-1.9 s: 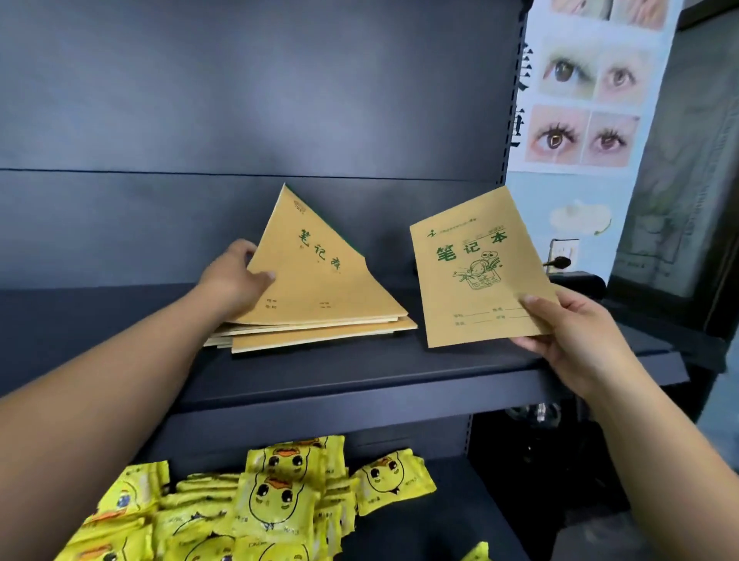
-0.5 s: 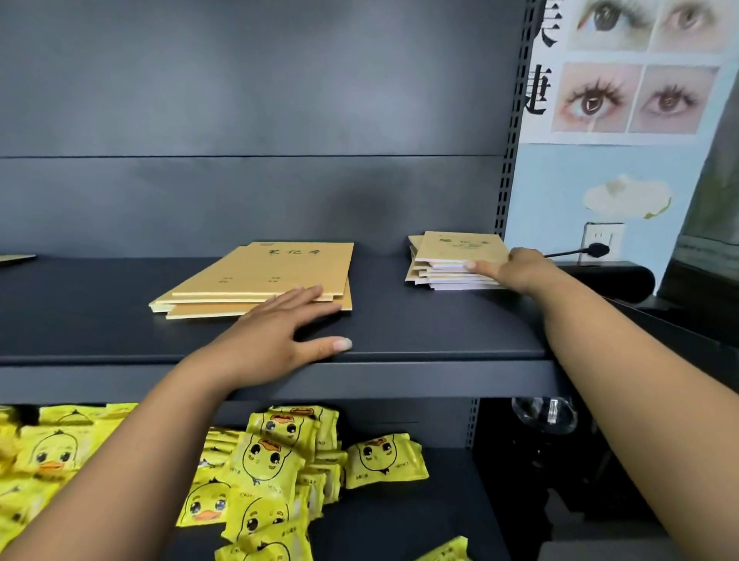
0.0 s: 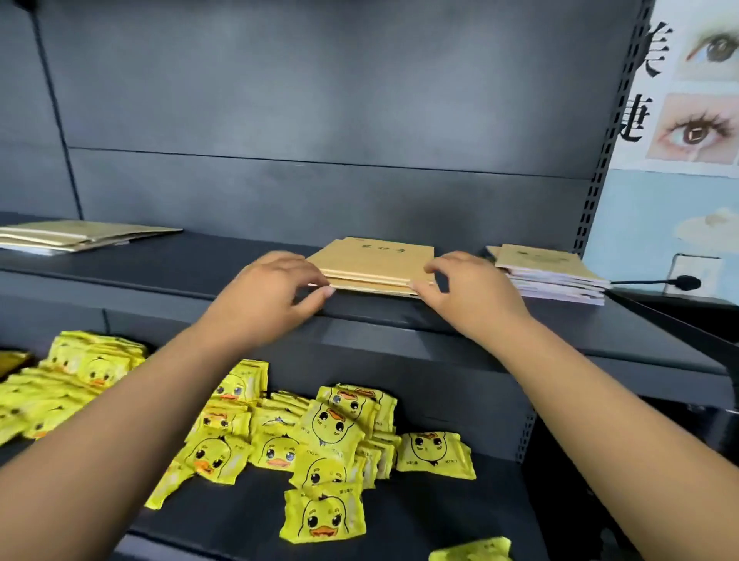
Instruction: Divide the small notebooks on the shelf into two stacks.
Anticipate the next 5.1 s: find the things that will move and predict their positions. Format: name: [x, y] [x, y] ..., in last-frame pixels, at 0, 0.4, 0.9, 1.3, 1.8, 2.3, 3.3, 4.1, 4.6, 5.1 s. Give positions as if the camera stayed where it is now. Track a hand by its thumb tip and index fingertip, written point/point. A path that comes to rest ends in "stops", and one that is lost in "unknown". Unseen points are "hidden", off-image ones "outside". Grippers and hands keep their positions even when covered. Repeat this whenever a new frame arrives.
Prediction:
small brown notebook with cartoon cover: [69, 229] [69, 229] [69, 229] [69, 229] [54, 225] [59, 238] [27, 241] outside outside outside
large tan notebook with green binding: hidden hidden hidden [78, 245] [78, 245] [78, 245] [42, 236] outside outside outside
left hand: [336, 287]/[331, 286] outside outside outside outside outside outside outside outside outside
right hand: [407, 273]/[418, 257] [8, 345]/[74, 343] outside outside/[12, 253] [24, 230]/[76, 225] [38, 220]/[88, 236] [44, 237]/[40, 242] outside outside outside

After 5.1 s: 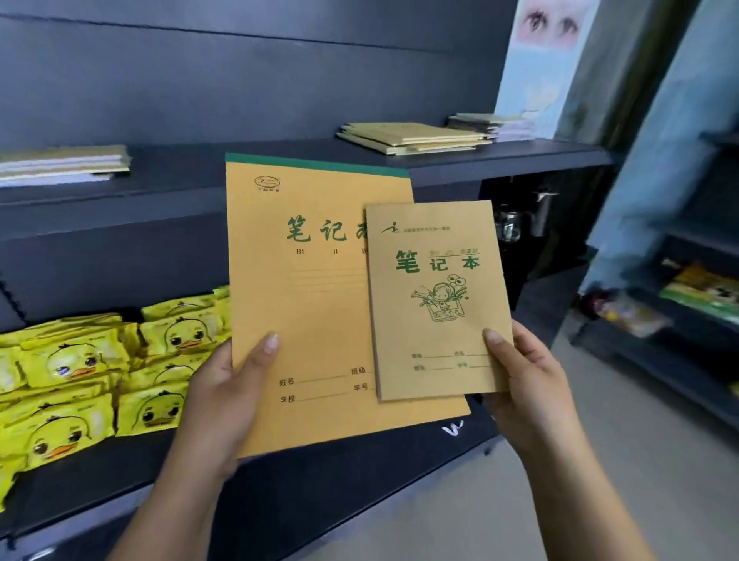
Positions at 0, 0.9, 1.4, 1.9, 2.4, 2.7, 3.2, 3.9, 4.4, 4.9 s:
small brown notebook with cartoon cover: [439, 298] [588, 95] [529, 80] [519, 90] [528, 98] [530, 106] [539, 106] [585, 93] hidden hidden
large tan notebook with green binding: [321, 303] [470, 94] [415, 105] [395, 141] [391, 131] stops
small brown notebook with cartoon cover: [58, 155] [58, 155] [58, 155] [58, 155] [58, 155] [58, 155] [58, 155] [58, 155] [58, 155] [21, 157]
left hand: [270, 326]/[275, 327] [481, 108]/[480, 104] [428, 101]/[411, 96] [406, 107]/[373, 122] [513, 122]/[474, 133] [560, 143]/[507, 140] [555, 145]/[506, 137] [439, 196]/[345, 197] [161, 213]/[112, 236] outside
right hand: [482, 327]/[471, 313] [599, 125]/[594, 116] [537, 94]/[531, 88] [519, 98]/[516, 96] [529, 106]/[532, 101] [530, 107]/[532, 100] [524, 112]/[521, 109] [434, 182]/[411, 181] [250, 176]/[258, 195] [55, 129]/[95, 148]

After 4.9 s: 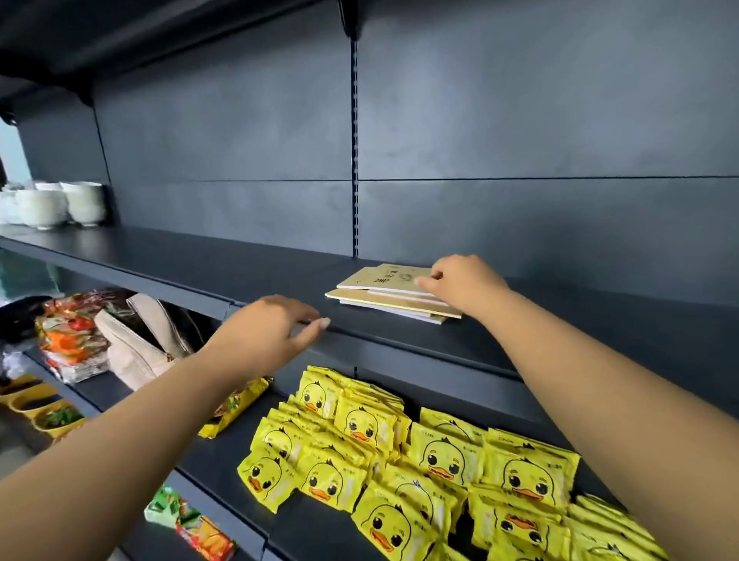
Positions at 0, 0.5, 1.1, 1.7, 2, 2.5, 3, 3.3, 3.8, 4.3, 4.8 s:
small brown notebook with cartoon cover: [393, 279] [393, 286] [421, 292] [517, 299] [530, 295] [505, 334] [486, 368] [505, 389] [482, 414] outside hidden
small brown notebook with cartoon cover: hidden hidden [355, 285] [410, 284] [385, 292] [351, 316] [359, 325] [340, 343] [315, 422] [360, 503] hidden
left hand: [334, 316]/[325, 316] [316, 296]/[338, 298] [312, 297]/[336, 296] [410, 302]/[411, 279] [382, 335]/[398, 303] [339, 345]/[345, 318] [310, 325]/[294, 327] [285, 342]/[291, 356] [309, 376]/[320, 382] [367, 427]/[370, 428] unknown
right hand: [416, 274]/[436, 290] [389, 266]/[424, 290] [449, 294]/[465, 298] [565, 310]/[555, 296] [583, 314]/[573, 296] [553, 368]/[542, 353] [525, 420]/[525, 398] [549, 452]/[544, 429] [511, 472]/[506, 446] outside unknown

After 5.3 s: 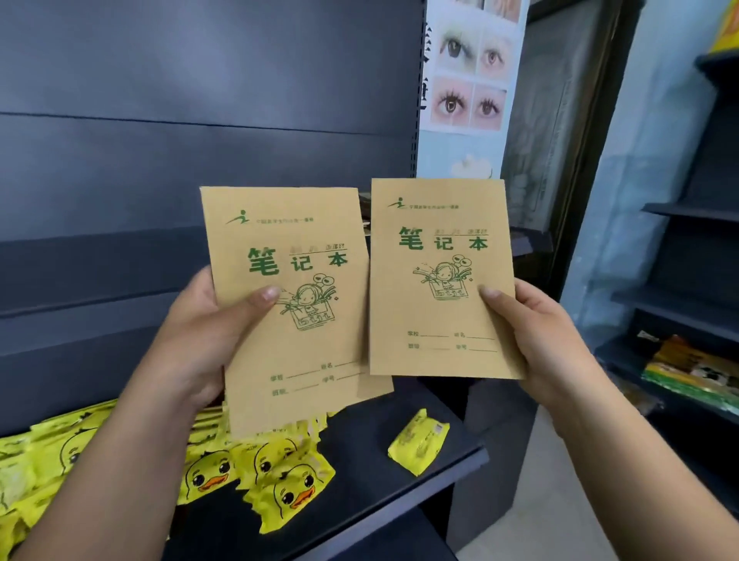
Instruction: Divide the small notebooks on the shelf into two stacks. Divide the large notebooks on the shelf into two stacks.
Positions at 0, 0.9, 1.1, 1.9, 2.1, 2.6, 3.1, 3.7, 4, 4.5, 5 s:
small brown notebook with cartoon cover: [443, 278] [420, 177] [401, 190] [403, 195] [452, 190] [452, 190] hidden hidden hidden hidden hidden
small brown notebook with cartoon cover: [296, 307] [424, 185] [429, 193] [454, 182] [437, 167] [431, 150] [429, 185] [426, 187] [428, 186] [483, 178] hidden
left hand: [278, 287]/[264, 261] [364, 193]/[355, 183] [363, 206]/[354, 194] [401, 192]/[377, 184] [394, 168]/[385, 158] [451, 201]/[426, 178] [492, 231]/[446, 225] [494, 230]/[445, 226] [479, 231]/[442, 230] [314, 290]/[252, 302] unknown
right hand: [480, 284]/[466, 282] [434, 175]/[431, 176] [422, 187]/[418, 191] [418, 180]/[418, 187] [439, 143]/[425, 159] [445, 167]/[440, 158] [430, 182]/[435, 188] [422, 191]/[424, 190] [423, 189]/[428, 183] [334, 293]/[301, 278] outside

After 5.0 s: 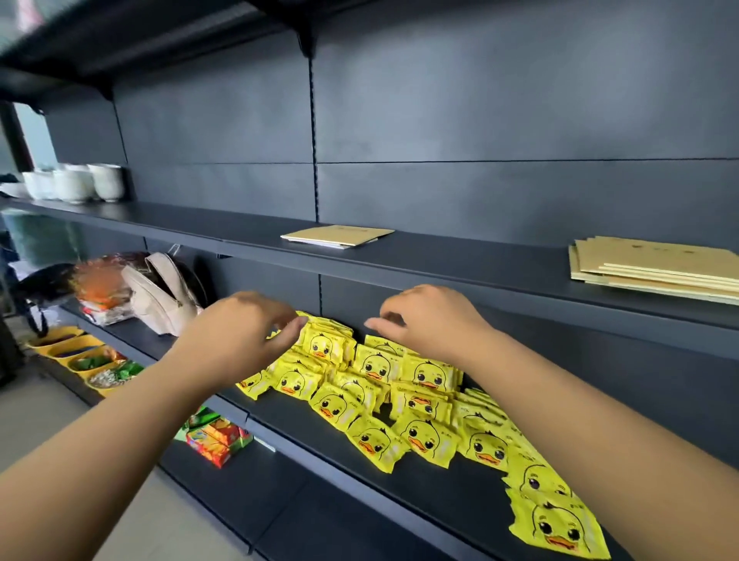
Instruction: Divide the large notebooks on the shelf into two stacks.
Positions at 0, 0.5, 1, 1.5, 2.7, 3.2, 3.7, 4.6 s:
large tan notebook with green binding: [338, 235] [338, 235] [364, 245] [334, 264] [266, 245] [269, 250] [276, 256] [285, 281]
small brown notebook with cartoon cover: hidden hidden hidden [262, 220] [279, 227] [285, 234] [275, 241] [300, 277]
left hand: [306, 317]/[297, 327] [263, 254]/[258, 270] [253, 245]/[280, 242] [229, 236]/[245, 259] [189, 233]/[187, 233] [195, 235]/[198, 234] [209, 241]/[210, 239] [221, 263]/[225, 262]
right hand: [360, 314]/[378, 317] [328, 233]/[340, 243] [320, 241]/[339, 235] [250, 265]/[279, 261] [296, 231]/[308, 233] [286, 250]/[314, 252] [300, 242]/[311, 254] [323, 291]/[331, 290]

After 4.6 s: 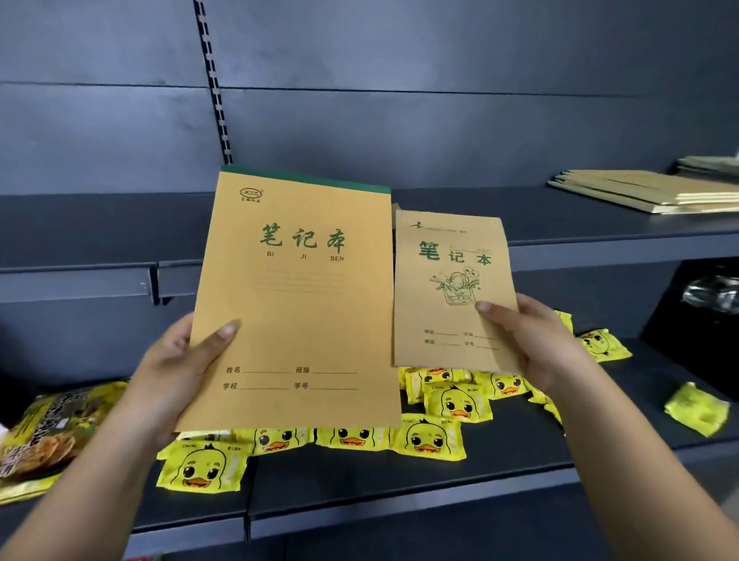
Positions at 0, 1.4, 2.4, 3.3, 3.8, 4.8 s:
large tan notebook with green binding: [300, 301] outside [671, 171] [728, 179] stops
small brown notebook with cartoon cover: [455, 291] outside outside outside outside outside
left hand: [232, 314]/[239, 308] outside [674, 169]/[648, 174] outside outside outside
right hand: [476, 300]/[474, 295] outside outside outside outside outside

